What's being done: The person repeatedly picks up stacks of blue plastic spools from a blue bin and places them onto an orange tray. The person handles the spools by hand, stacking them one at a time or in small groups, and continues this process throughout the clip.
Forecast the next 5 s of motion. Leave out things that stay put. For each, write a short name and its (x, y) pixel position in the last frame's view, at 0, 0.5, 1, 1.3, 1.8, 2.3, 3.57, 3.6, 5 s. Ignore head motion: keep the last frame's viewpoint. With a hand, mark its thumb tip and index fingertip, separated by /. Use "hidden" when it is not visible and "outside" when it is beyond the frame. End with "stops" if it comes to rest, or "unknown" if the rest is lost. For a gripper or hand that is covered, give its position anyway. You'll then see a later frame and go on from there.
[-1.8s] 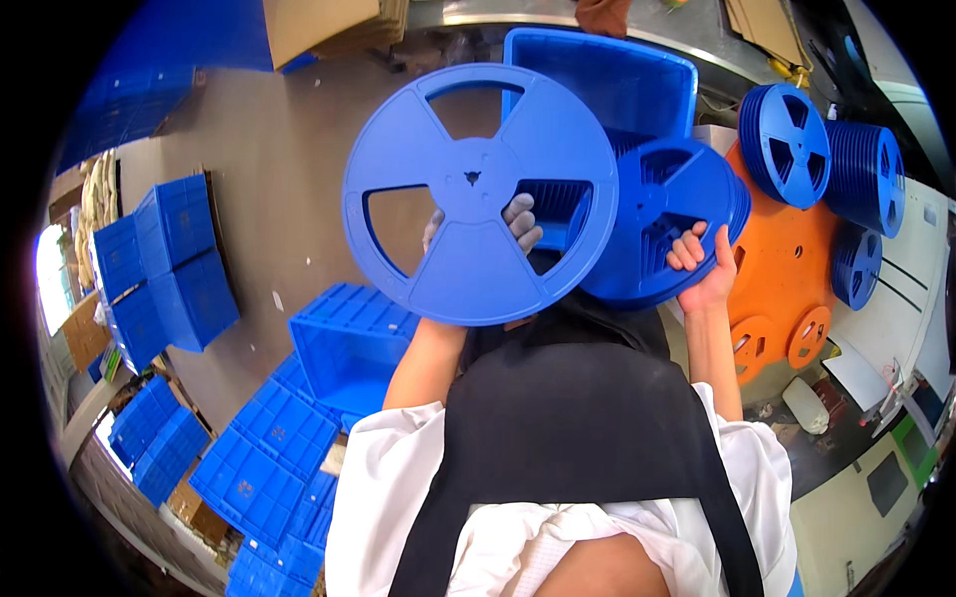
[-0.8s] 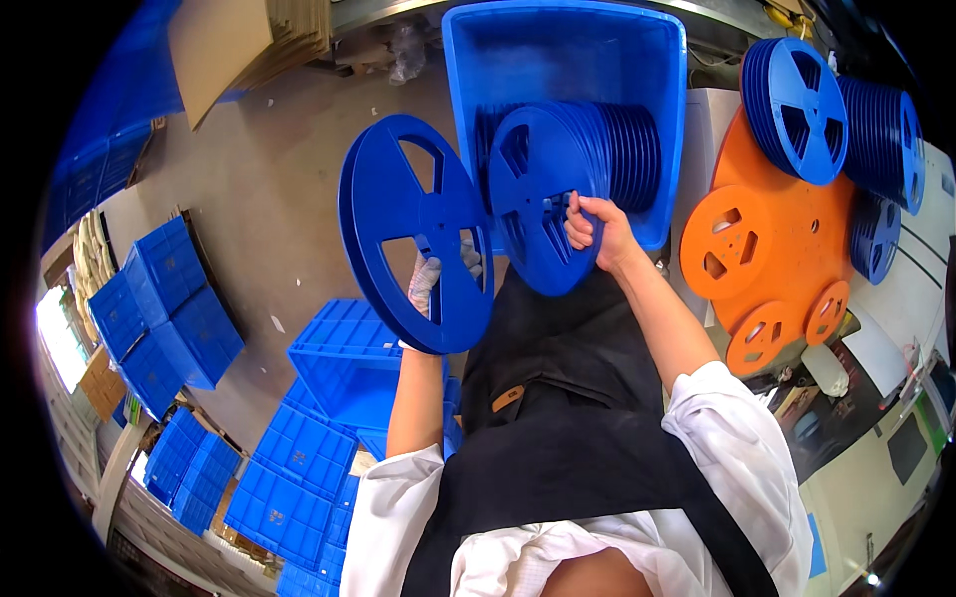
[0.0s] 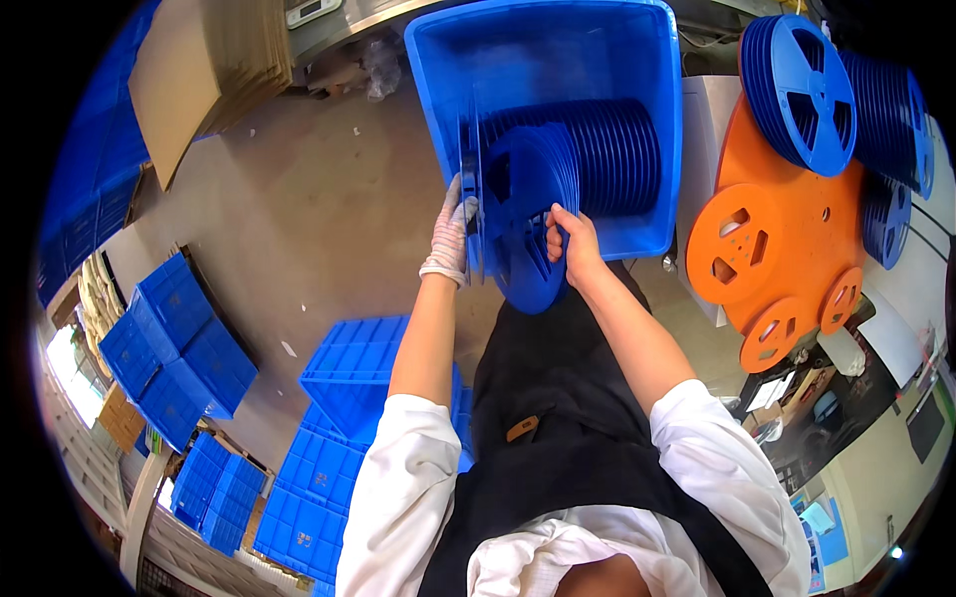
blue plastic spool: (472, 194) (451, 178) (460, 128) (466, 154) (469, 152) (469, 152) hidden hidden hidden
stack of blue plastic spools: (532, 216) (532, 213) (588, 259) (628, 271) (639, 283) (650, 288) (731, 346) (734, 351) (782, 452)
left hand: (473, 200)/(464, 178) (454, 190)/(452, 177) (490, 150)/(466, 125) (514, 191)/(487, 163) (511, 183)/(487, 152) (600, 174)/(603, 147) (461, 284)/(448, 250) (459, 284)/(444, 248) (373, 496)/(502, 449)
right hand: (554, 205)/(553, 224) (563, 207)/(562, 225) (649, 310)/(624, 315) (672, 333)/(648, 335) (680, 349)/(658, 349) (688, 361)/(665, 358) (841, 432)/(807, 437) (843, 439)/(810, 443) (847, 499)/(815, 459)

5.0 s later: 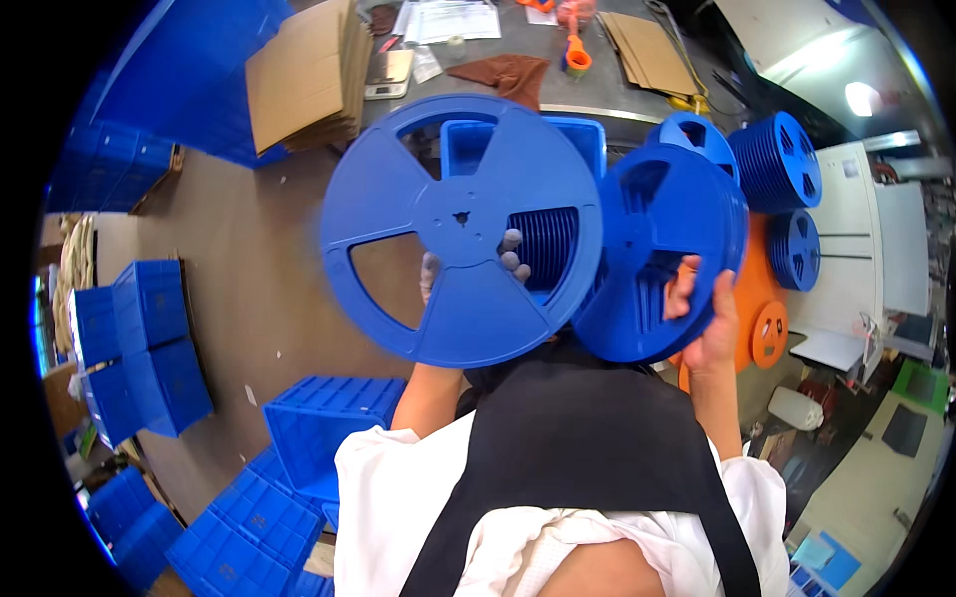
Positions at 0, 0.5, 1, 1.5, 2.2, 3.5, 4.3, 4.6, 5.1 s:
stack of blue plastic spools: (657, 251) (701, 233) (693, 228) (642, 168) (707, 239) (717, 205) (743, 249) (724, 231) (589, 230)
blue plastic spool: (460, 228) (455, 218) (428, 224) (523, 205) (482, 207) (532, 208) (455, 240) (445, 244) hidden
left hand: (430, 253)/(506, 228) (414, 244)/(500, 208) (415, 235)/(469, 213) (560, 227)/(570, 216) (439, 239)/(497, 209) (549, 245)/(583, 227) (441, 252)/(489, 241) (431, 262)/(468, 249) (548, 258)/(575, 246)
right hand: (731, 269)/(688, 258) (811, 314)/(784, 281) (811, 298)/(783, 260) (656, 268)/(654, 232) (794, 313)/(773, 289) (760, 248)/(746, 229) (830, 367)/(816, 325) (836, 312)/(804, 267) (460, 386)/(473, 294)

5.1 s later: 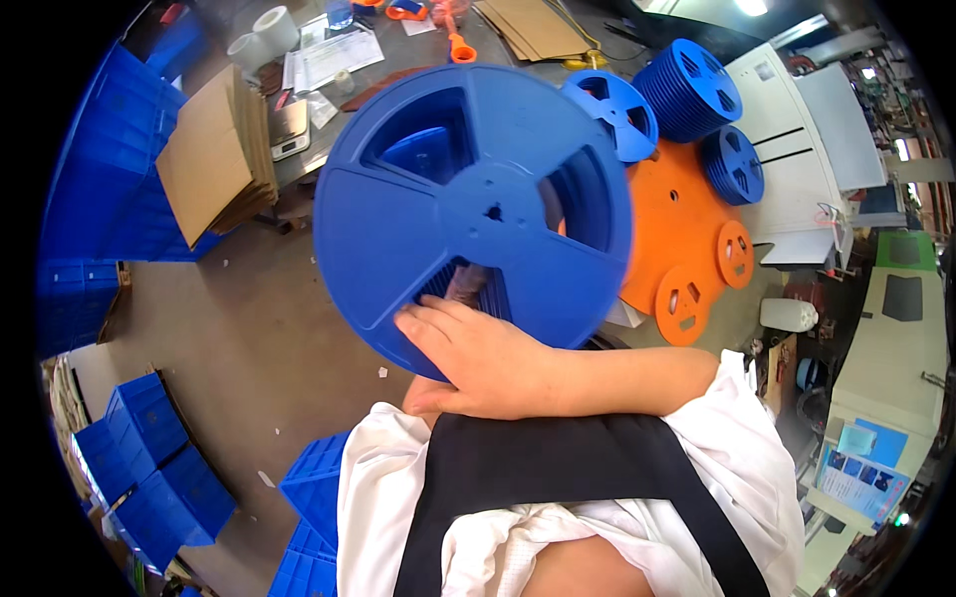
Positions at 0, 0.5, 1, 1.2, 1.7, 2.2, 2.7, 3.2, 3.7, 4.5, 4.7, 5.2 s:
stack of blue plastic spools: (478, 218) (463, 215) (455, 221) (466, 216) (486, 186) (482, 181) (464, 182) (483, 180) (493, 163) stops
stack of blue plastic spools: (609, 115) (609, 115) (609, 115) (609, 115) (609, 115) (609, 115) (609, 115) (609, 115) (609, 115) (600, 126) (578, 162) (516, 240)
left hand: (473, 256)/(499, 235) (447, 252)/(487, 235) (469, 232)/(474, 224) (495, 218)/(484, 205) (480, 188)/(488, 186) (492, 174)/(495, 181) (464, 180)/(470, 185) (485, 169)/(493, 173) (452, 275)/(455, 277) (450, 324)/(451, 320) (421, 279)/(421, 272) (554, 259)/(540, 203)
right hand: (422, 406)/(404, 316) (588, 207)/(596, 164) (486, 263)/(495, 207) (500, 230)/(503, 213) (517, 179)/(515, 185) (516, 189)/(513, 195) (534, 232)/(527, 236) (532, 249)/(525, 254) (585, 180)/(587, 168) (593, 152)/(592, 142) (654, 144)/(643, 148) (644, 215)/(613, 235)

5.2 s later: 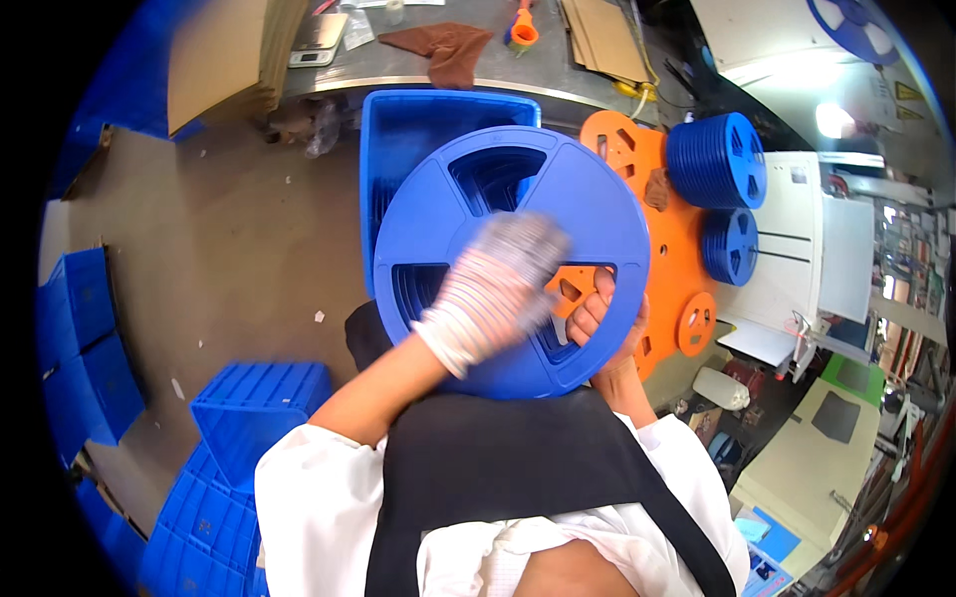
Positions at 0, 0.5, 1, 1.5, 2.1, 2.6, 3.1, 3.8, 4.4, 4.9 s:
stack of blue plastic spools: (512, 261) (558, 245) (622, 277) (618, 288) (653, 285) (653, 271) (576, 254) (579, 244) (629, 276) (640, 275)
blue plastic spool: hidden hidden (460, 219) (439, 195) (482, 165) hidden hidden hidden hidden hidden
blue plastic spool: hidden hidden hidden hidden hidden hidden hidden hidden (488, 181) (455, 173)
left hand: (546, 299)/(555, 237) (437, 299)/(465, 276) (391, 289)/(400, 272) (414, 229)/(412, 221) (476, 183)/(471, 181) (486, 211)/(473, 190) (606, 305)/(622, 251) (463, 282)/(492, 259) (423, 238)/(428, 227) (442, 201)/(438, 198)
right hand: (653, 294)/(614, 300) (702, 266)/(662, 263) (669, 273)/(646, 263) (665, 294)/(646, 287) (677, 301)/(663, 294) (693, 308)/(676, 286) (682, 315)/(657, 281) (691, 257)/(657, 230) (687, 278)/(665, 277) (689, 281)/(668, 280)

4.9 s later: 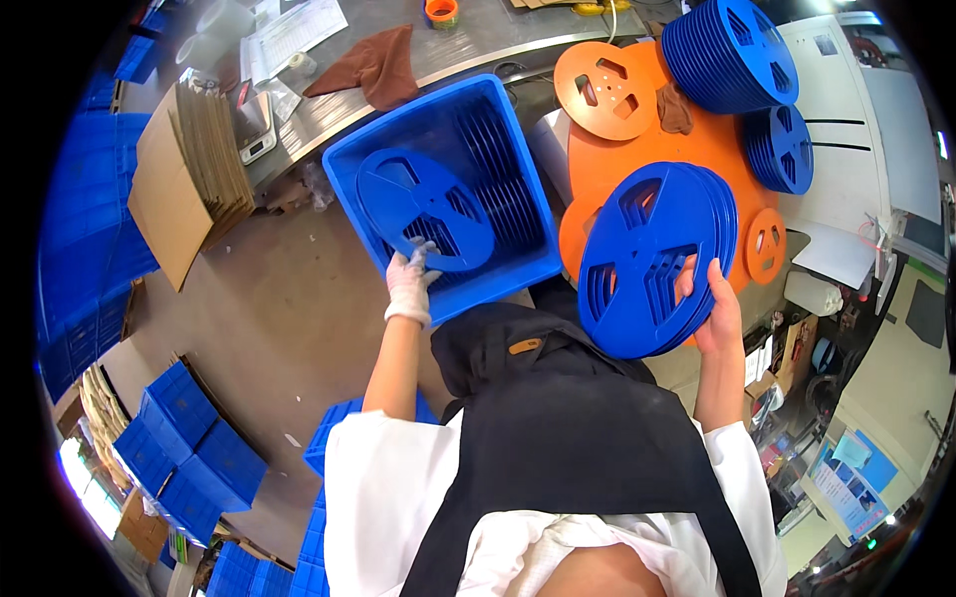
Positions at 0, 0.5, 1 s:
stack of blue plastic spools: (657, 260) (659, 228) (644, 234)
blue plastic spool: (424, 209) (459, 173) hidden
left hand: (422, 246)/(420, 239) (466, 196)/(462, 193) (411, 223)/(437, 246)
right hand: (717, 258)/(691, 262) (711, 243)/(687, 246) (746, 254)/(704, 253)

